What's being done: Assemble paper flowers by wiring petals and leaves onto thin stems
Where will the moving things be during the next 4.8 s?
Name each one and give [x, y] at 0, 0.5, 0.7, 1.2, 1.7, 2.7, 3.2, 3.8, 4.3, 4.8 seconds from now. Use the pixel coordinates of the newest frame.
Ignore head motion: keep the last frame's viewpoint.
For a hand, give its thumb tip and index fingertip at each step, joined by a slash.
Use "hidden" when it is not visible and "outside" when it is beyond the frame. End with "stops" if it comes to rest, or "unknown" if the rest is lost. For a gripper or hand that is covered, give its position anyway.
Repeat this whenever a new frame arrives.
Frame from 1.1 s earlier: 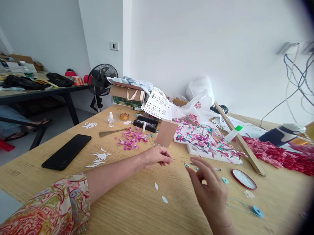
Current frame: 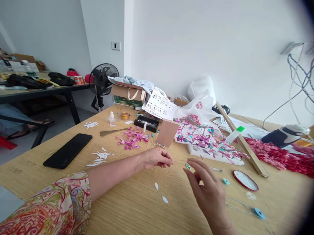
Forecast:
thin wire with thread-wrapped petal: [175, 162] [176, 166] [178, 166] [176, 166] [178, 168] [177, 167] [174, 163] [177, 166] [173, 162] [176, 167]
left hand: [176, 164]/[172, 163] [178, 169]/[174, 168] [175, 168]/[175, 171] [177, 167]/[173, 166] [177, 169]/[175, 172] [176, 169]/[174, 170] [175, 165]/[171, 164] [174, 167]/[173, 170] [175, 164]/[171, 164] [177, 169]/[173, 168]
right hand: [188, 168]/[186, 162] [183, 169]/[179, 172] [181, 166]/[182, 173] [184, 171]/[181, 163] [181, 167]/[180, 173] [183, 168]/[181, 172] [186, 170]/[183, 162] [183, 168]/[181, 174] [194, 165]/[193, 166] [188, 172]/[179, 168]

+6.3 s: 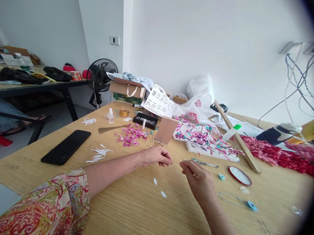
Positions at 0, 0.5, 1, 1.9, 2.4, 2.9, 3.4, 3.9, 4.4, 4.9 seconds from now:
thin wire with thread-wrapped petal: [174, 163] [174, 162] [176, 163] [177, 156] [180, 162] [182, 163] [183, 167] [183, 168] [180, 168] [178, 172]
red-handled scissors: hidden hidden hidden hidden outside [291, 233] [260, 205] [202, 180] [194, 187] [195, 192]
left hand: [174, 164]/[171, 164] [172, 162]/[172, 164] [173, 164]/[174, 166] [178, 155]/[178, 156] [180, 164]/[180, 163] [179, 165]/[185, 165] [179, 167]/[187, 169] [182, 169]/[190, 171] [176, 168]/[187, 170] [179, 168]/[189, 170]
right hand: [184, 165]/[180, 168] [179, 164]/[181, 171] [180, 165]/[181, 171] [183, 170]/[181, 175] outside unknown

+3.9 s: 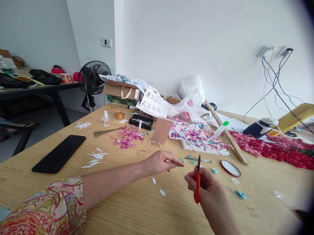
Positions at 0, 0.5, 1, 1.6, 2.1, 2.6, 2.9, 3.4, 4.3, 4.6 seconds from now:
thin wire with thread-wrapped petal: [180, 166] [178, 166] [176, 169] [174, 166] [180, 169] [193, 174] [194, 171] [200, 172] [186, 173] [192, 172]
red-handled scissors: [198, 175] [191, 183] [192, 187] [211, 183] [192, 175] [209, 181] [202, 178] [209, 178] [191, 179] [201, 182]
left hand: [179, 167]/[187, 168] [173, 166]/[184, 167] [176, 166]/[186, 167] [176, 161]/[180, 159] [183, 169]/[187, 165] [184, 164]/[177, 169] [184, 166]/[180, 163] [176, 157]/[180, 157] [189, 172]/[185, 173] [184, 169]/[180, 169]
right hand: [184, 176]/[189, 178] [182, 180]/[186, 188] [191, 190]/[200, 201] [192, 182]/[197, 183] [177, 171]/[182, 173] [194, 175]/[197, 180] [197, 173]/[199, 180] [211, 182]/[208, 181] [193, 180]/[192, 185] [194, 176]/[198, 179]

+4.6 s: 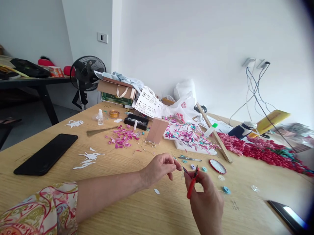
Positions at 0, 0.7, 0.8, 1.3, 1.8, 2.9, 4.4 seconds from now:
thin wire with thread-wrapped petal: [185, 170] [183, 172] [183, 171] [183, 174] [179, 173] [181, 171] [179, 182]
red-handled scissors: [194, 180] [187, 179] [188, 178] [188, 179] [183, 176] [195, 178] [190, 168]
left hand: [179, 168]/[175, 168] [183, 171]/[183, 174] [182, 171]/[183, 173] [178, 172]/[179, 172] [181, 169]/[176, 170] [183, 176]/[179, 177] [181, 186]/[178, 189]
right hand: [187, 174]/[190, 177] [186, 178]/[185, 181] [185, 176]/[186, 178] [186, 177]/[186, 182] [182, 178]/[180, 177] [183, 173]/[185, 179] [179, 171]/[181, 171]

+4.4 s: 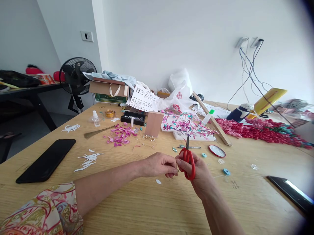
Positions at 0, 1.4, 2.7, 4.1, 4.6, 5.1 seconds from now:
thin wire with thread-wrapped petal: [178, 170] [176, 175] [202, 181] [186, 162] stops
red-handled scissors: [187, 155] [201, 166] [229, 165] [226, 172] [198, 194] [194, 188]
left hand: [180, 173]/[176, 176] [181, 169]/[176, 166] [202, 178]/[205, 173] [187, 158]/[183, 163] [187, 156]/[182, 162] [188, 159]/[184, 164]
right hand: [176, 160]/[179, 160] [187, 167]/[191, 169] [214, 169]/[219, 173] [211, 167]/[210, 170] [188, 189]/[197, 210] [183, 185]/[192, 201]

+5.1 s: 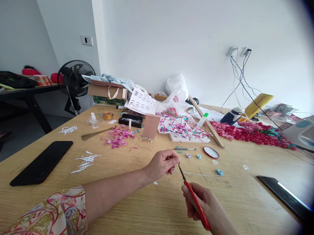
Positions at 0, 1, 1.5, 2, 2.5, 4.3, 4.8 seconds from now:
thin wire with thread-wrapped petal: [179, 163] [179, 166] [178, 164] [177, 158] [185, 164] [158, 142] [163, 137]
red-handled scissors: [188, 187] [187, 189] [186, 193] [262, 215] hidden hidden hidden
left hand: [182, 159]/[179, 164] [183, 162]/[179, 168] [181, 160]/[178, 165] [179, 153]/[176, 160] [187, 159]/[183, 164] [160, 137]/[157, 143] [164, 133]/[161, 138]
right hand: [178, 185]/[186, 200] [176, 188]/[188, 201] [177, 194]/[188, 209] [255, 211]/outside [226, 178]/[216, 166] [230, 155]/[221, 151] [232, 201]/[226, 202]

